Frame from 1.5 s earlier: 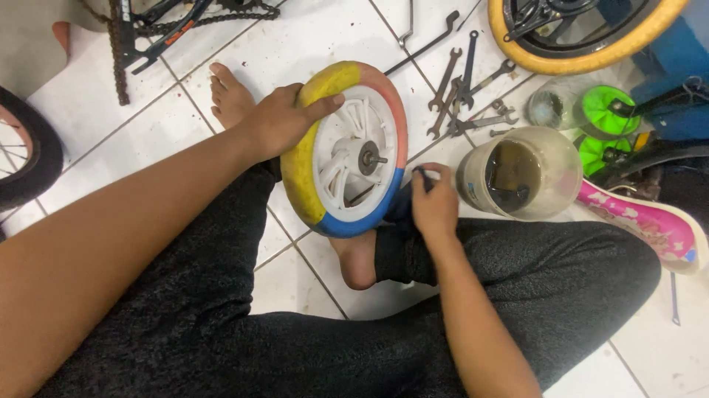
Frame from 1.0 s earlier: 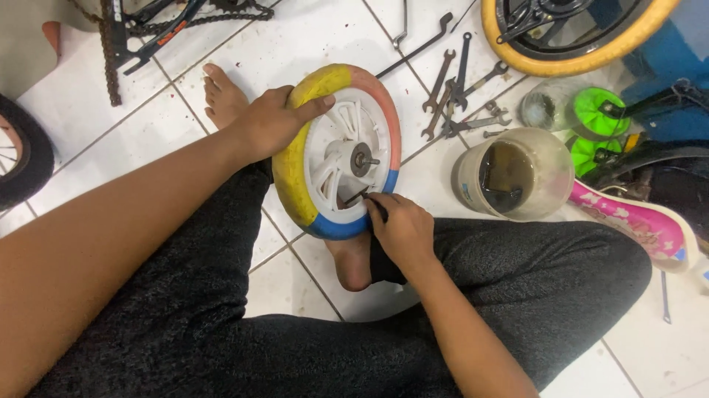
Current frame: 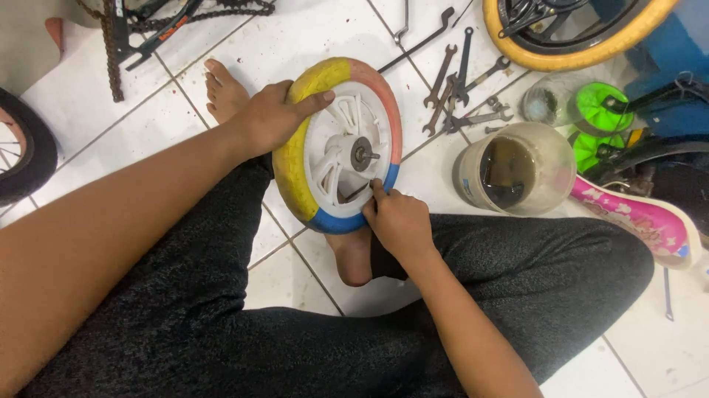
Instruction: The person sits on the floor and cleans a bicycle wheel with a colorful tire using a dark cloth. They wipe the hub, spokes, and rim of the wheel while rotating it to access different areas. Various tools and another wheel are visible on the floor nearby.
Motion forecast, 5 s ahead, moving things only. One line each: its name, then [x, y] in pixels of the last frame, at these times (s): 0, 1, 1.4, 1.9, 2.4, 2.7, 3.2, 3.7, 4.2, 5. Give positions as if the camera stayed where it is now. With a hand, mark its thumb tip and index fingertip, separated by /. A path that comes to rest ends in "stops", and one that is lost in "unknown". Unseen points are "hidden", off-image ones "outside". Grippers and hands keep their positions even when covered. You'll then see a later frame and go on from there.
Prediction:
dark navy cloth: [376, 210] [375, 212] [376, 213] [377, 218] [378, 218] [376, 225] [371, 230] [365, 235] [343, 228] [405, 197]
left hand: [337, 94]/[310, 107] [333, 95]/[308, 110] [333, 98]/[306, 110] [332, 97]/[308, 108] [329, 100]/[303, 113] [337, 100]/[310, 115] [332, 100]/[309, 113] [330, 101]/[307, 113] [332, 98]/[307, 109] [321, 97]/[301, 98]
right hand: [374, 201]/[376, 180] [378, 208]/[376, 182] [378, 211]/[377, 190] [386, 201]/[382, 185] [387, 203]/[380, 186] [385, 218]/[374, 199] [377, 219]/[363, 203] [371, 206]/[349, 197] [349, 222]/[342, 202] [429, 169]/[411, 162]

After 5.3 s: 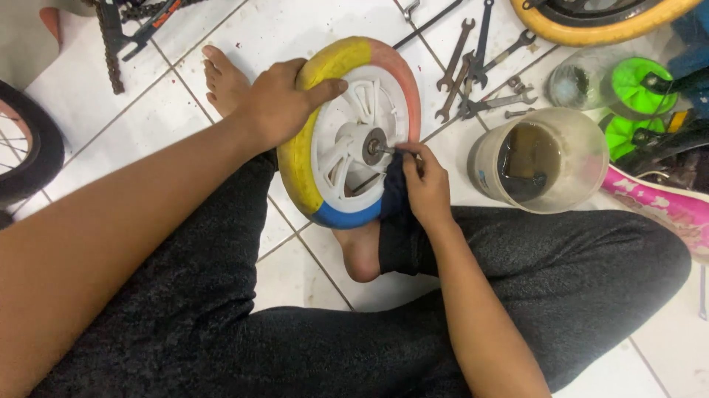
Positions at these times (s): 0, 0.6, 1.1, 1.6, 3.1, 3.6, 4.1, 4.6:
small white wheel with yellow, pink and blue tire: [350, 134] [348, 132] [345, 128] [347, 129] [343, 135] [349, 141] [355, 139] [365, 150]
dark navy cloth: [397, 190] [397, 186] [389, 170] [397, 171] [346, 166] [352, 171] [379, 160] [389, 121]
left hand: [337, 88]/[316, 85] [336, 85]/[314, 86] [339, 88]/[316, 85] [343, 82]/[321, 85] [330, 70]/[310, 96] [326, 86]/[299, 89] [333, 84]/[304, 87] [335, 102]/[331, 100]
right hand: [407, 160]/[400, 149] [392, 167]/[397, 159] [385, 155]/[394, 148] [398, 156]/[401, 154] [331, 194]/[318, 165] [348, 197]/[336, 186] [390, 175]/[364, 158] [379, 129]/[367, 118]

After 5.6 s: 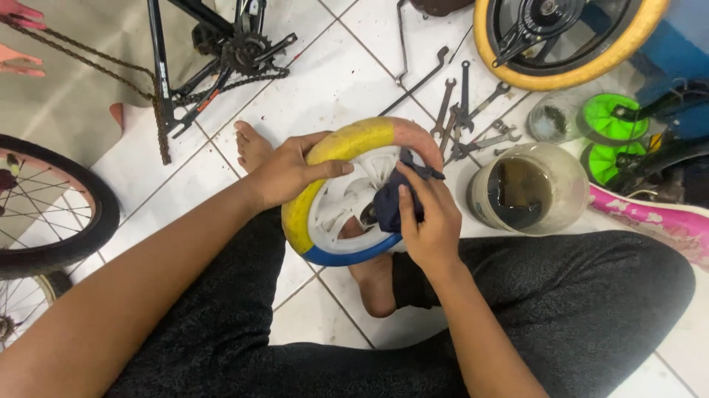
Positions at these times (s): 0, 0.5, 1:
dark navy cloth: [397, 197] [394, 183] [397, 187]
right hand: [405, 184]/[398, 163] [393, 202]/[427, 159] [401, 206]/[429, 160]

